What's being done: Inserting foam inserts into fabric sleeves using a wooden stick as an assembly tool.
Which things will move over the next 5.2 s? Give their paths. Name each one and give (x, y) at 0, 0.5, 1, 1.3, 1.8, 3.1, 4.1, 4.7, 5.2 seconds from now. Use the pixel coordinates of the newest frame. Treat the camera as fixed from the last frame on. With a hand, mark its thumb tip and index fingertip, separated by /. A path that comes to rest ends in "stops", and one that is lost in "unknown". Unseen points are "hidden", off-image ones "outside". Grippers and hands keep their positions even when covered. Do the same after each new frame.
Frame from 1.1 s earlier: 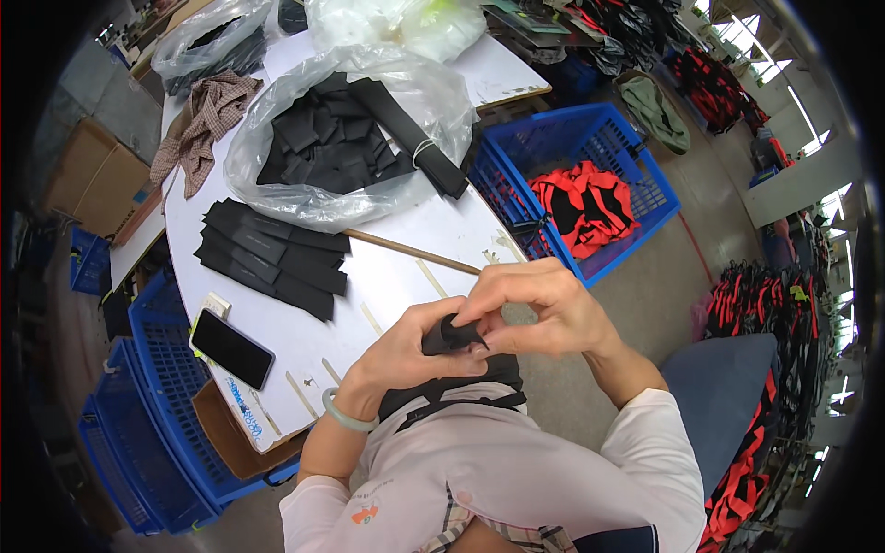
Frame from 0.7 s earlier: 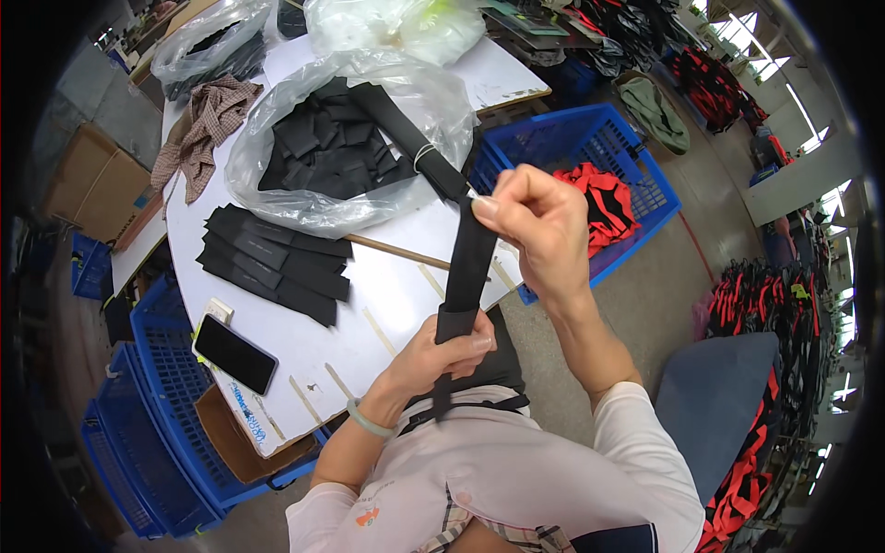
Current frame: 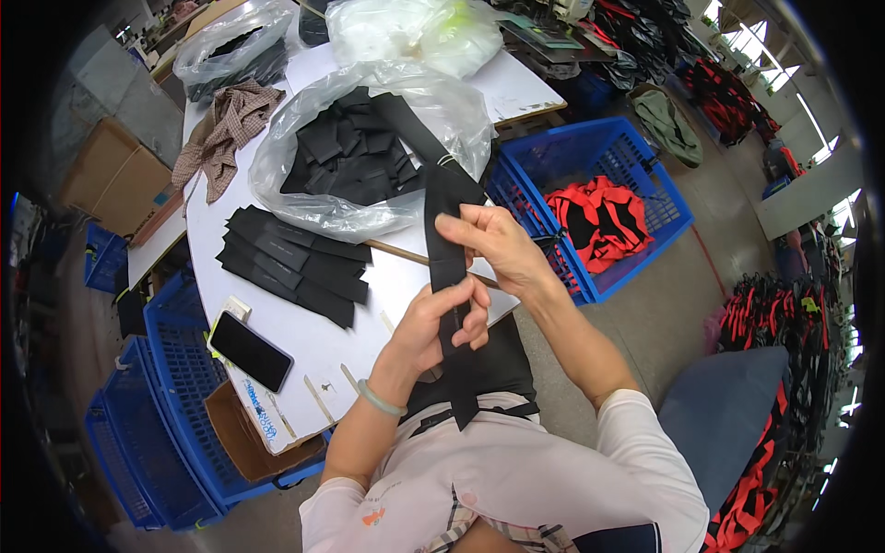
long black strip with fabric sleeve: (449, 283) (452, 276) (415, 268) (297, 268) (285, 261) stops
short black fabric sleeve: hidden hidden hidden hidden hidden (446, 300) (427, 253) (413, 244) (418, 211)
left hand: (468, 278)/(486, 301) (465, 277)/(489, 285) (431, 300)/(446, 305) (310, 266)/(329, 276) (300, 295)/(310, 297) (434, 295)/(429, 275) (430, 274)/(427, 268) (408, 264)/(412, 262) (428, 254)/(429, 250)
right hand: (441, 220)/(449, 244) (439, 192)/(451, 218) (401, 251)/(398, 250) (391, 200)/(387, 198) (373, 121)/(377, 119) (475, 282)/(448, 276) (450, 267)/(448, 258) (413, 250)/(424, 262) (443, 247)/(444, 220)

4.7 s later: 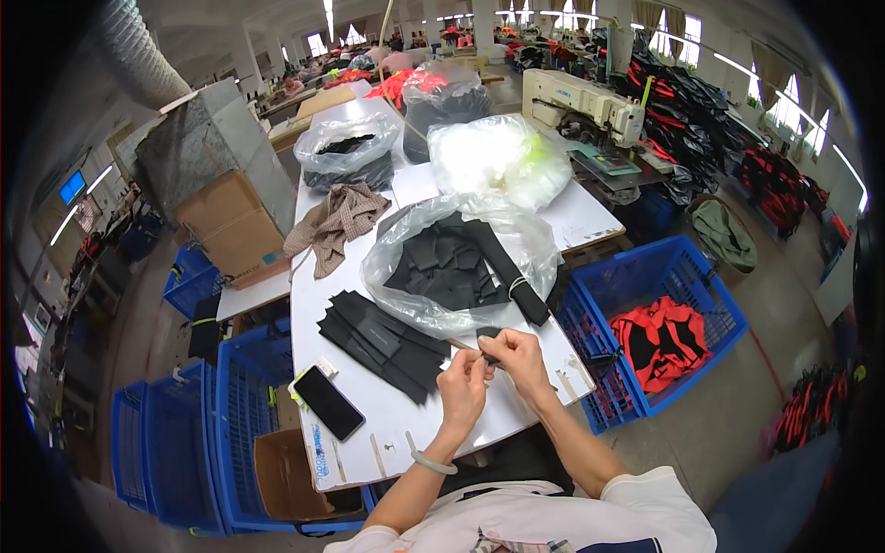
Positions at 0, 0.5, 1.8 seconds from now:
short black fabric sleeve: (488, 344) (495, 319) (484, 346)
left hand: (482, 359)/(485, 359) (499, 353)/(500, 350) (472, 356)/(468, 367)
right hand: (488, 349)/(495, 359) (511, 350)/(514, 328) (491, 374)/(485, 344)

